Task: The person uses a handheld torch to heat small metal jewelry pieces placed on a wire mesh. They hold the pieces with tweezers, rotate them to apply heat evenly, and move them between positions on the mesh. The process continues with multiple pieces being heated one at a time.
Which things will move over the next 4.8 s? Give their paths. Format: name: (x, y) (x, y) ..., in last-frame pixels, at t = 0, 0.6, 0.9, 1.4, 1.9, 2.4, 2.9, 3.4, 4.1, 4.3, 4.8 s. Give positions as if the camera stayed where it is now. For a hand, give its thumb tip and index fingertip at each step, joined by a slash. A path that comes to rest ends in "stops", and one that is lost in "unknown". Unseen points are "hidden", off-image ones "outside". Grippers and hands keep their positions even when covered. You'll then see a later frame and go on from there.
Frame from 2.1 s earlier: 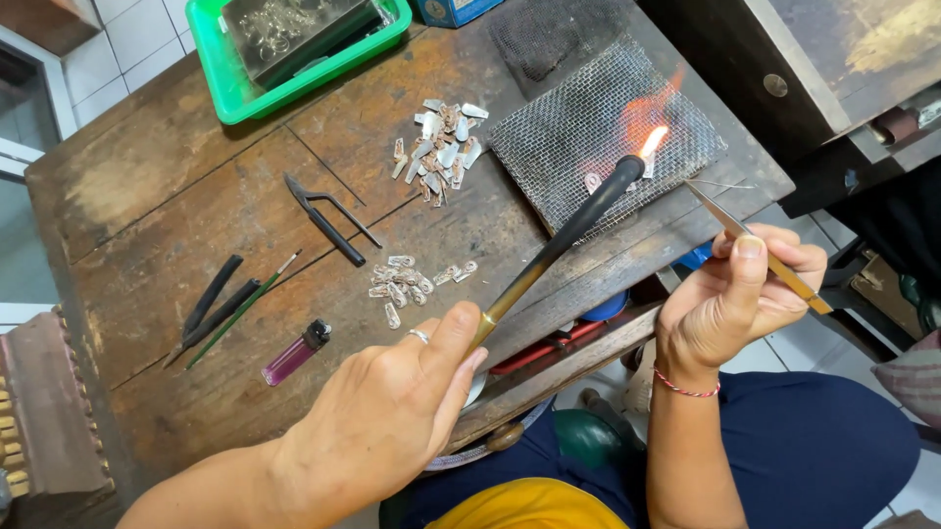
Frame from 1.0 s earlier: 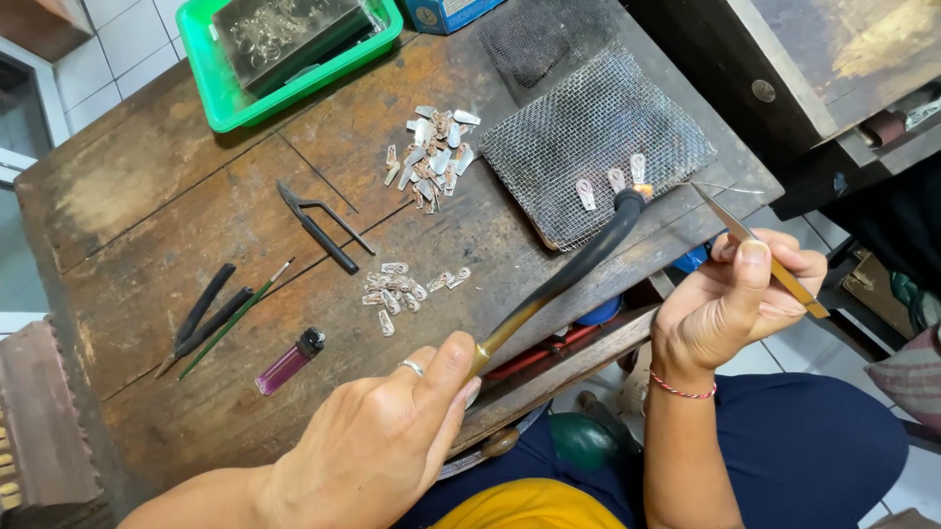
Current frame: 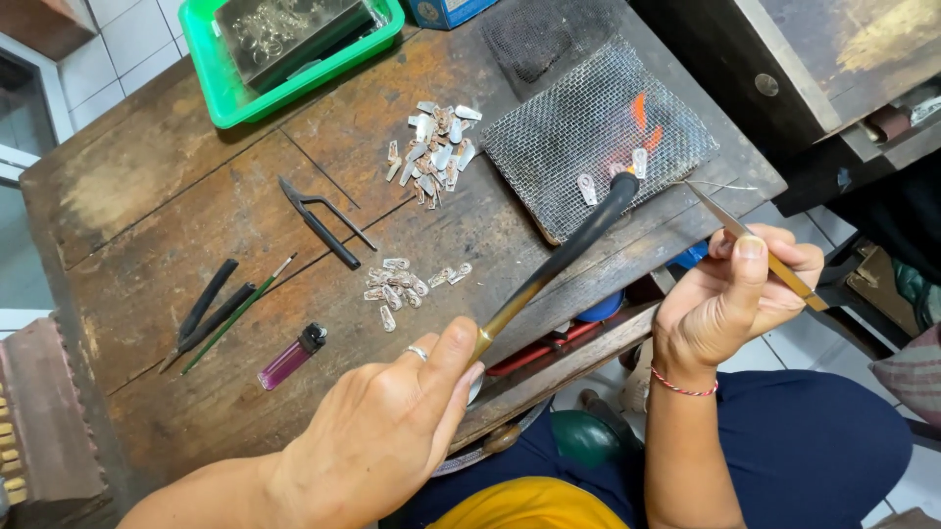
brass and black gas torch: (531, 288) (530, 286) (522, 271) (512, 253) (527, 284) (528, 292) (528, 292) (512, 264) (530, 291) stops
metal tweezers: (754, 245) (754, 245) (754, 245) (752, 244) (749, 247) (744, 247) (743, 247) (742, 249) (728, 243) stops
thin solder wire: (722, 185) (719, 186) (720, 185) (717, 186) (711, 187) (703, 189) (702, 190) (702, 188) (679, 187) stops
left hand: (474, 379)/(468, 333) (477, 380)/(468, 328) (469, 367)/(461, 320) (462, 353)/(455, 316) (474, 378)/(466, 329) (474, 380)/(468, 330) (473, 380)/(468, 327) (462, 364)/(452, 325) (475, 380)/(468, 329) stops
right hand: (751, 242)/(770, 253) (750, 241)/(769, 254) (749, 241)/(770, 253) (750, 242)/(768, 253) (744, 241)/(766, 253) (741, 238)/(759, 253) (738, 238)/(757, 252) (736, 238)/(755, 252) (721, 237)/(746, 251) (717, 238)/(744, 250) (712, 236)/(738, 249)

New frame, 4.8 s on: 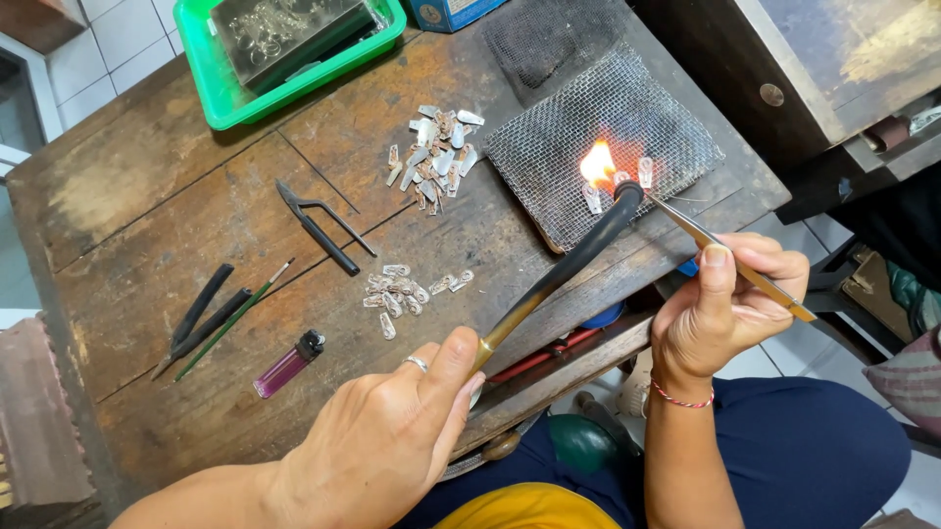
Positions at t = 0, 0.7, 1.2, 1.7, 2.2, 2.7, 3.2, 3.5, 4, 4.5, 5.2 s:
brass and black gas torch: (532, 298) (535, 305) (527, 285) (521, 248) (550, 259) (540, 259) (540, 256) (548, 268) stops
metal tweezers: (729, 257) (750, 257) (750, 257) (754, 257) (773, 239) (743, 252) (728, 250) (771, 245) stops
thin solder wire: (679, 200) (714, 200) (713, 199) (715, 198) (732, 174) (732, 176) (731, 178) (731, 179) (733, 184) stops
left hand: (476, 391)/(471, 340) (477, 398)/(472, 342) (474, 382)/(467, 333) (481, 353)/(465, 296) (496, 358)/(492, 312) (490, 356)/(482, 311) (492, 352)/(482, 314) (489, 366)/(486, 323) stops
right hand: (717, 248)/(743, 261) (747, 252)/(765, 263) (747, 254)/(767, 263) (750, 253)/(768, 264) (769, 229)/(781, 244) (735, 241)/(753, 256) (713, 237)/(736, 253) (769, 235)/(783, 253) (770, 241)/(784, 258) stops

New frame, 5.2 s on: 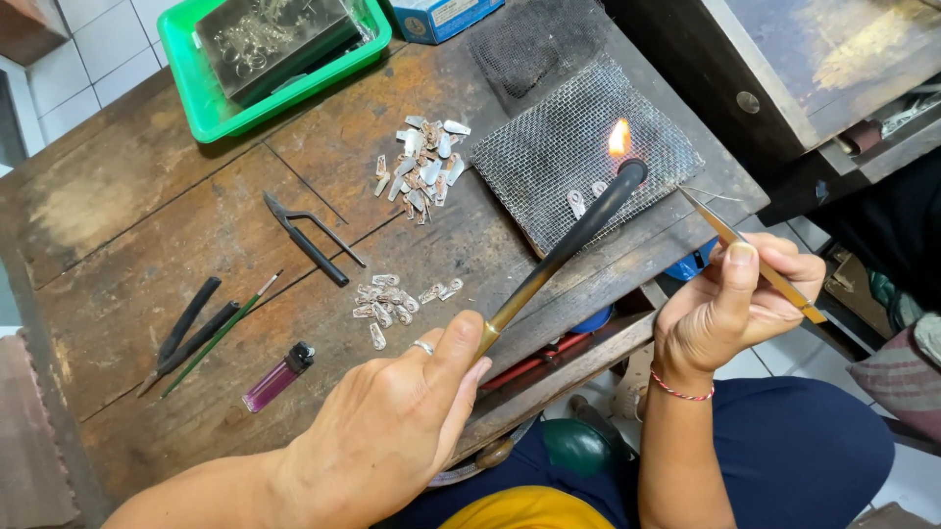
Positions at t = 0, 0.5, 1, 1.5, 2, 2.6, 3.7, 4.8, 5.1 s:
brass and black gas torch: (538, 278) (543, 284) (543, 287) (541, 283) (532, 270) (547, 288) (533, 261) (400, 258) (420, 288)
metal tweezers: (751, 254) (737, 251) (732, 250) (731, 249) (751, 252) (752, 249) (750, 249) (598, 370) (546, 357)
thin solder wire: (712, 194) (689, 195) (682, 195) (678, 195) (710, 194) (712, 192) (709, 194) (527, 306) (498, 295)
left hand: (481, 375)/(475, 330) (484, 379)/(479, 334) (483, 381)/(481, 338) (482, 377)/(480, 338) (482, 368)/(473, 319) (488, 380)/(485, 335) (489, 357)/(478, 319) (387, 366)/(361, 320) (385, 387)/(370, 347)
right hand: (749, 248)/(765, 263) (726, 241)/(751, 258) (720, 239)/(742, 253) (715, 237)/(741, 253) (747, 244)/(763, 259) (750, 240)/(763, 254) (747, 242)/(763, 257) (575, 356)/(586, 372) (532, 353)/(539, 355)

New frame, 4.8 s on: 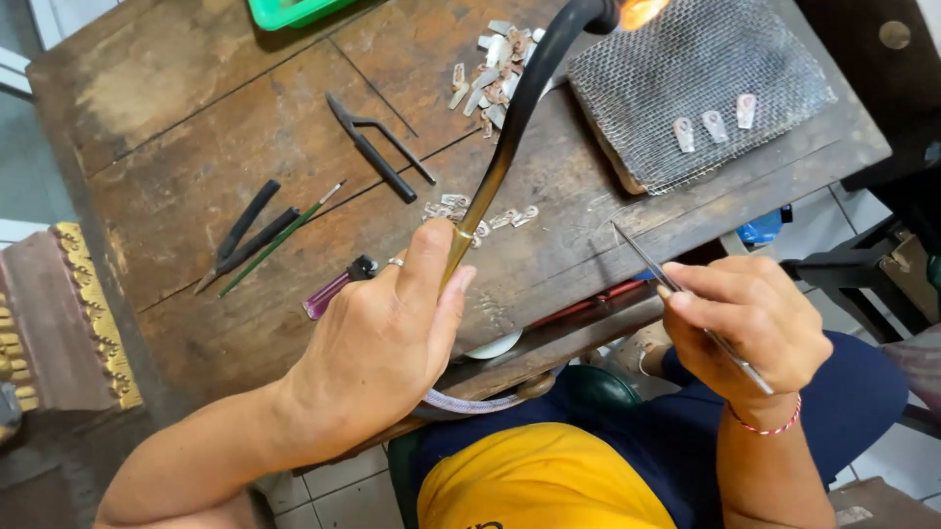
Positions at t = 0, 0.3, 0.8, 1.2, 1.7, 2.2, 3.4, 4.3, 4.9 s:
brass and black gas torch: (496, 169) (508, 206) (500, 199) (501, 203) (497, 197) (488, 186) (483, 189) (491, 187) (505, 191)
metal tweezers: (691, 307) (633, 290) (784, 188) (778, 196) (636, 218) (857, 173) (761, 157) (623, 194) (585, 260)
thin solder wire: (607, 240) (579, 229) stops
small silver filigree piece: (684, 135) (684, 135) (684, 135) (684, 135) (580, 167) (542, 93) stops
small silver filigree piece: (525, 216) (525, 216) (525, 216) (525, 216) (525, 216) (525, 216) (525, 216) (525, 216) (569, 178)
left hand: (467, 283)/(449, 231) (461, 304)/(450, 262) (451, 297)/(442, 251) (457, 294)/(445, 246) (453, 294)/(443, 244) (451, 289)/(436, 237) (452, 288)/(435, 238) (455, 288)/(438, 236) (456, 295)/(443, 248)
right hand: (666, 292)/(677, 308) (616, 286)/(625, 288) (754, 161)/(789, 179) (753, 160)/(775, 182) (607, 194)/(625, 207) (843, 134)/(856, 156) (736, 118)/(770, 137) (601, 169)/(625, 186) (560, 246)/(586, 249)

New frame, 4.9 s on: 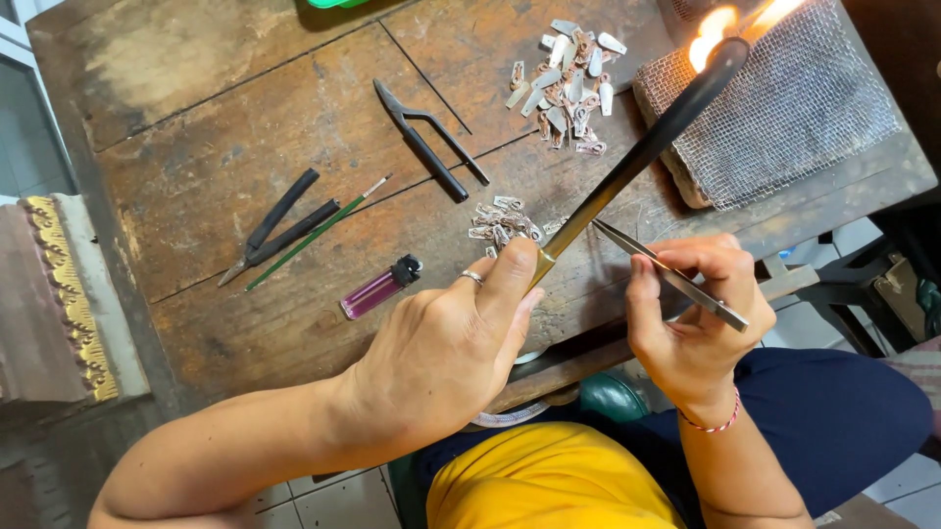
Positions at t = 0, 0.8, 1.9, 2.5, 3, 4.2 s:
brass and black gas torch: (600, 198) (595, 201) (589, 198) (564, 204) (575, 207) (585, 210)
metal tweezers: (669, 273) (861, 132) (653, 262) outside outside (633, 269)
small silver filigree piece: (636, 185) (707, 134) (730, 146) stops
small silver filigree piece: hidden hidden hidden (812, 153) (765, 146) (758, 151)
right hand: (641, 258)/(671, 262) (817, 117)/(899, 128) (623, 250)/(658, 251) outside (874, 160)/outside (602, 258)/(639, 253)

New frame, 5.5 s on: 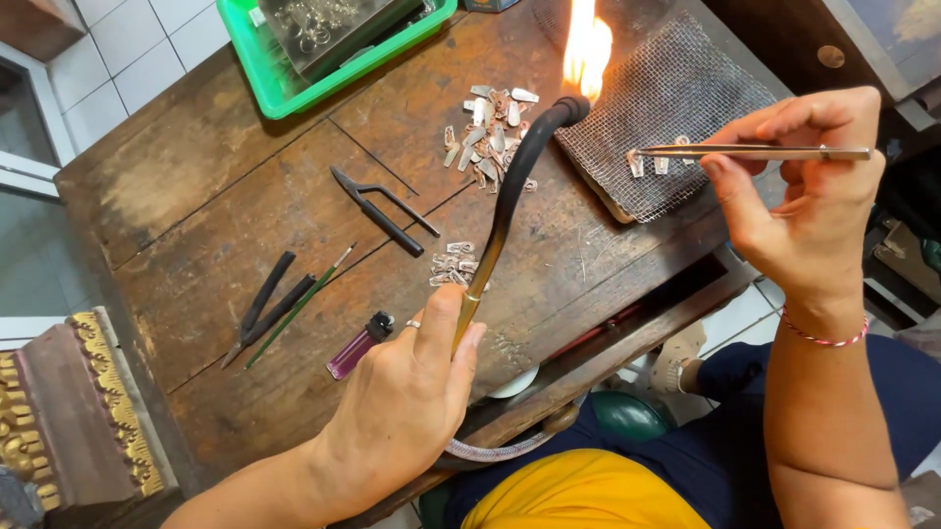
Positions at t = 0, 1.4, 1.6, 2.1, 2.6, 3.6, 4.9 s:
brass and black gas torch: (496, 235) (492, 239) (505, 244) (498, 249) (506, 255) (530, 256) (530, 250)
metal tweezers: (753, 151) (833, 148) (874, 67) (799, 126) (782, 123) (767, 204) (698, 246)
small silver filigree piece: (662, 162) (662, 162) (662, 162) (662, 162) (656, 153) (650, 144) (650, 144)
small silver filigree piece: hidden (684, 157) (722, 121) (713, 129) stops
left hand: (478, 342)/(459, 290) (474, 344)/(455, 295) (483, 349)/(467, 300) (483, 346)/(467, 298) (487, 352)/(471, 304) (489, 351)/(481, 312) (488, 350)/(478, 311)
right hand: (708, 149)/(769, 133) (807, 136)/(855, 152) (815, 81)/(862, 68) (744, 131)/(819, 107) (734, 127)/(798, 112) (749, 190)/(791, 207) (684, 251)/(685, 244)

